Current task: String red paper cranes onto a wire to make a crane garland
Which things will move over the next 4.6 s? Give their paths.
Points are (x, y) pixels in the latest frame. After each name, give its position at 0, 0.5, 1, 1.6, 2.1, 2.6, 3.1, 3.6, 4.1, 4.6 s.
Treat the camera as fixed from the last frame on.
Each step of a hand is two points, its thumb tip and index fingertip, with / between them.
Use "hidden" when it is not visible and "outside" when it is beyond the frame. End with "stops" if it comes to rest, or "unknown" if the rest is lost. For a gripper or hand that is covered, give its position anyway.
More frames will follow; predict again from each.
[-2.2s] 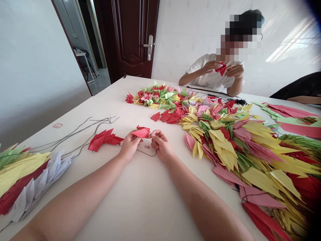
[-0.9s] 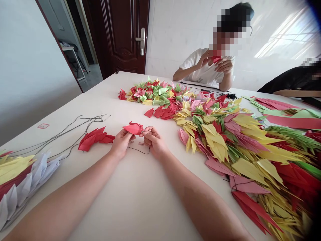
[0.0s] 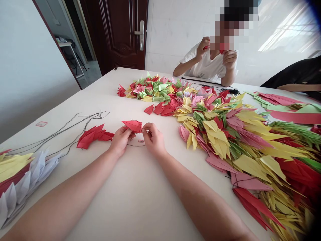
right hand: (144, 131)/(143, 130) (144, 131)/(143, 131) (143, 133)/(141, 131) (138, 136)/(140, 132) (139, 133)/(140, 130) (138, 132)/(141, 135) (137, 135)/(138, 137) (136, 133)/(137, 135) (142, 130)/(140, 131) (140, 132)/(138, 134)

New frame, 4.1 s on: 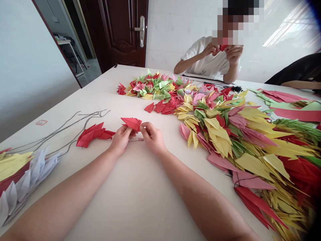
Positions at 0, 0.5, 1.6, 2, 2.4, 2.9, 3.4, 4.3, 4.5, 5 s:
left hand: (135, 125)/(135, 129) (134, 126)/(133, 126) (131, 126)/(130, 126) (129, 125)/(128, 124) (128, 124)/(128, 125) (132, 125)/(131, 128) (132, 126)/(132, 128) (132, 126)/(131, 128) (132, 126)/(131, 127) (129, 124)/(128, 127)
right hand: (141, 128)/(140, 130) (139, 131)/(138, 132) (138, 132)/(136, 132) (137, 133)/(136, 135) (137, 133)/(136, 135) (137, 132)/(136, 134) (137, 132)/(136, 135) (137, 132)/(138, 137) (138, 131)/(140, 137) (142, 127)/(146, 133)

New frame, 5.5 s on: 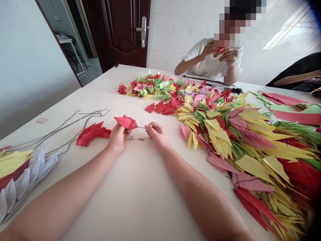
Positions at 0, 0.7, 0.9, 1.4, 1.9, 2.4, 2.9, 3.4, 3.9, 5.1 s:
red paper crane: (127, 123) (137, 131) (144, 140) (147, 132) (146, 131) (149, 132) (145, 129) (144, 132) (144, 133) (138, 133)
thin metal needle: (141, 127) hidden hidden hidden hidden hidden (165, 118) (218, 104) (172, 158) (172, 158)
left hand: (129, 123)/(126, 125) (137, 130)/(138, 132) (142, 136)/(140, 141) (147, 137)/(145, 129) (145, 133)/(145, 133) (144, 137)/(148, 138) (142, 135)/(143, 135) (144, 136)/(144, 137) (144, 135)/(142, 137) (132, 136)/(136, 136)
right hand: (145, 125)/(148, 132) (152, 118)/(148, 123) (142, 125)/(142, 131) (147, 116)/(150, 125) (147, 122)/(153, 128) (148, 121)/(154, 128) (171, 107)/(171, 115) (237, 90)/(231, 97) (169, 147)/(175, 146) (161, 116)/(164, 118)

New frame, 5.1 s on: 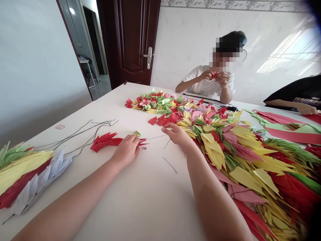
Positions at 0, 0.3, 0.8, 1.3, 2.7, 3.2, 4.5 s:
red paper crane: (141, 142) (134, 147) (135, 158) (131, 157) (133, 147) (133, 147) (136, 145)
garland of red cranes on black wire: (107, 141) (106, 145) (110, 152) (118, 155) (121, 156) stops
left hand: (136, 144)/(140, 144) (127, 153)/(131, 154) (127, 161)/(132, 164) (124, 165)/(129, 154) (117, 155)/(121, 152) (118, 159)/(124, 154) (116, 155)/(117, 155)
right hand: (162, 128)/(164, 130) (172, 130)/(174, 128) (161, 143)/(160, 130) (130, 158)/(131, 159) (140, 143)/(141, 145) (139, 142)/(141, 144) (142, 139)/(144, 143)

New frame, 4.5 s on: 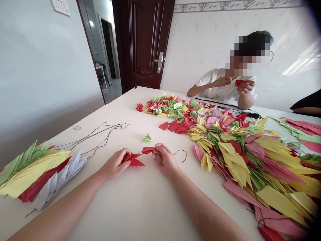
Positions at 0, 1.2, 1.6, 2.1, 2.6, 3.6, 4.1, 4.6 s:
red paper crane: (149, 150) (143, 159) (142, 159) (142, 160) (142, 161) (144, 161) (142, 160) (144, 161)
left hand: (129, 159)/(130, 159) (133, 163)/(134, 154) (137, 165)/(137, 155) stops
right hand: (156, 144)/(158, 148) (146, 154)/(148, 155) (145, 155)/(145, 156) (144, 156)/(145, 158) (143, 157)/(144, 157) (161, 143)/(164, 143) (144, 156)/(141, 156) (148, 148)/(143, 155)

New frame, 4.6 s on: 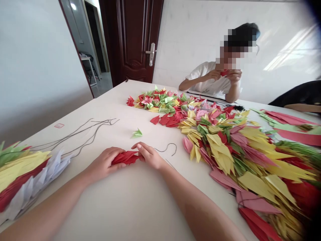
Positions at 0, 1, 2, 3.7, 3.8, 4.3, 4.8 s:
red paper crane: (134, 157) (128, 158) (124, 157) (142, 129) (142, 129) (154, 129) (162, 132)
garland of red cranes on black wire: (125, 158) (109, 162) (114, 162) (143, 140) (142, 139) (151, 137) (159, 140)
left hand: (126, 163)/(126, 154) (101, 147)/(107, 140) (125, 162)/(124, 155) unknown
right hand: (137, 144)/(133, 151) (130, 158)/(134, 163) (124, 157)/(127, 151) (151, 106)/(148, 108) (153, 106)/(150, 106) (178, 100)/(175, 99) (190, 97)/(188, 97)

